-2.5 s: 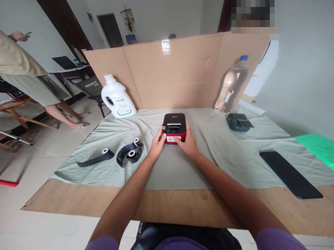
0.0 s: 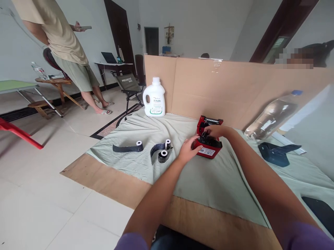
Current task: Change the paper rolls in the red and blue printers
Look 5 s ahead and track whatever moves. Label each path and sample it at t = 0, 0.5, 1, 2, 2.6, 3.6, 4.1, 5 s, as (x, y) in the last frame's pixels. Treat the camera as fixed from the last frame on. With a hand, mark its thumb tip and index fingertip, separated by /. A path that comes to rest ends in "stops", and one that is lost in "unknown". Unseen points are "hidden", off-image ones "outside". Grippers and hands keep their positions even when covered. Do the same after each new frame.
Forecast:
thin black paper roll: (206, 135) (160, 132) (157, 136) stops
black paper roll with white core: (168, 144) (168, 144) (168, 144) (173, 132) (199, 128) (208, 138) (208, 140) hidden
left hand: (202, 147)/(200, 137) (201, 147)/(201, 136) (202, 147)/(201, 136) (200, 148)/(202, 138) (200, 148)/(198, 140) (210, 153)/(213, 148) (204, 149)/(207, 148) (203, 147)/(204, 140)
right hand: (204, 127)/(207, 128) (161, 133)/(161, 129) (162, 133)/(162, 129) (175, 136)/(173, 130) (203, 124)/(205, 122) (209, 134)/(206, 132) (208, 132)/(209, 134) (218, 138)/(215, 129)

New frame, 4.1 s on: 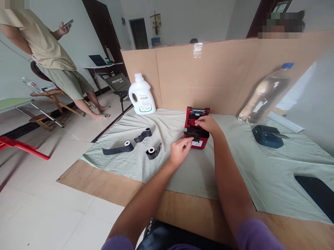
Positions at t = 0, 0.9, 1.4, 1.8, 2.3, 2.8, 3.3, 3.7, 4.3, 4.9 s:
red and black printer: (197, 128) (197, 132) (197, 133) (197, 132) (197, 133) (196, 133) (182, 123) (148, 115) (146, 117) (146, 117)
left hand: (189, 141)/(193, 139) (189, 139)/(189, 132) (184, 134)/(186, 129) (184, 134)/(186, 128) (184, 134)/(186, 129) (185, 133)/(187, 129) (172, 121)/(175, 118) (139, 113)/(143, 113) unknown
right hand: (195, 123)/(196, 125) (205, 128)/(203, 119) (205, 129)/(204, 118) (207, 126)/(204, 118) (206, 128)/(205, 119) (207, 130)/(205, 121) (180, 133)/(184, 116) (148, 123)/(152, 108) (161, 129)/(163, 119) (270, 144)/(279, 144)

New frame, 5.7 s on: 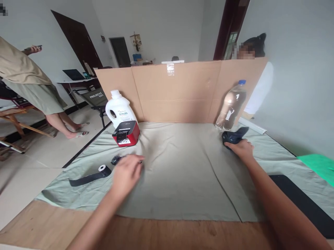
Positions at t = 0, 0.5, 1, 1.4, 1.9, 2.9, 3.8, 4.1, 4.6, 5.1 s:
small dark blue printer: (232, 138) (181, 147) (178, 156) (177, 158) stops
left hand: (140, 163)/(146, 160) (171, 174)/(169, 156) (167, 169)/(171, 154) (168, 169)/(170, 152) (168, 170)/(172, 152) (168, 169)/(171, 151) (168, 162)/(172, 155) (167, 161)/(171, 156) (168, 161)/(171, 158) (168, 161)/(171, 159)
right hand: (223, 142)/(238, 140) (175, 154)/(185, 149) (170, 165)/(184, 153) (175, 169)/(185, 153) (175, 167)/(184, 152) (175, 169)/(184, 150) (174, 172)/(182, 153) stops

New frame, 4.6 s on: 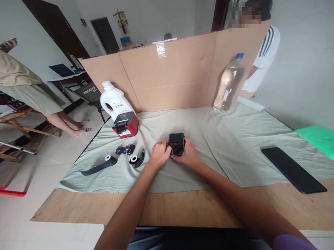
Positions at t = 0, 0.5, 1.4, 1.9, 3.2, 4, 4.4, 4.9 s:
black paper roll with white core: hidden hidden hidden hidden (178, 140) (175, 131) (109, 158) (119, 160)
left hand: (168, 146)/(171, 144) (168, 146)/(171, 144) (167, 156)/(166, 146) (168, 156)/(168, 145) (169, 124)/(170, 128) (175, 136)/(177, 131) (114, 157)/(111, 154) (124, 159)/(122, 155)
right hand: (173, 156)/(182, 138) (173, 156)/(181, 139) (185, 174)/(188, 158) (186, 133)/(185, 133) (187, 128)/(184, 128) stops

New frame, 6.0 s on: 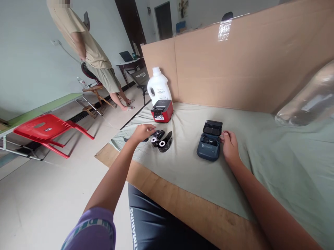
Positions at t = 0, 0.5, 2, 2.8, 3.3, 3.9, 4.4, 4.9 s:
thin black paper roll: (160, 134) (161, 118) (208, 140) (208, 141) (210, 140) hidden hidden hidden
left hand: (156, 132)/(156, 130) (162, 121)/(161, 120) (206, 147)/(208, 147) (207, 148)/(209, 148) (204, 159)/(209, 153) (205, 159)/(207, 147) (205, 160)/(209, 151) (201, 154)/(201, 143)
right hand: (225, 132)/(223, 132) (224, 133)/(222, 132) (215, 141)/(212, 138) (213, 140)/(210, 138) (217, 136)/(222, 135) (210, 139)/(208, 133) (211, 140)/(210, 133) (210, 140)/(212, 134)

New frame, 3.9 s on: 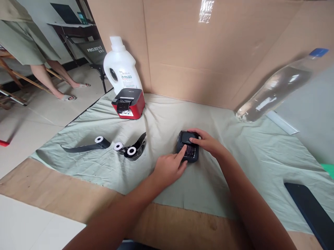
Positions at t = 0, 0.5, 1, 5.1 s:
red and black printer: (129, 103) (129, 103) (129, 103) (198, 140)
small dark blue printer: (188, 146) (188, 146) (188, 146) (278, 141)
left hand: (184, 162)/(186, 147) (184, 163)/(188, 152) (180, 157)/(180, 143) (179, 142)/(181, 137)

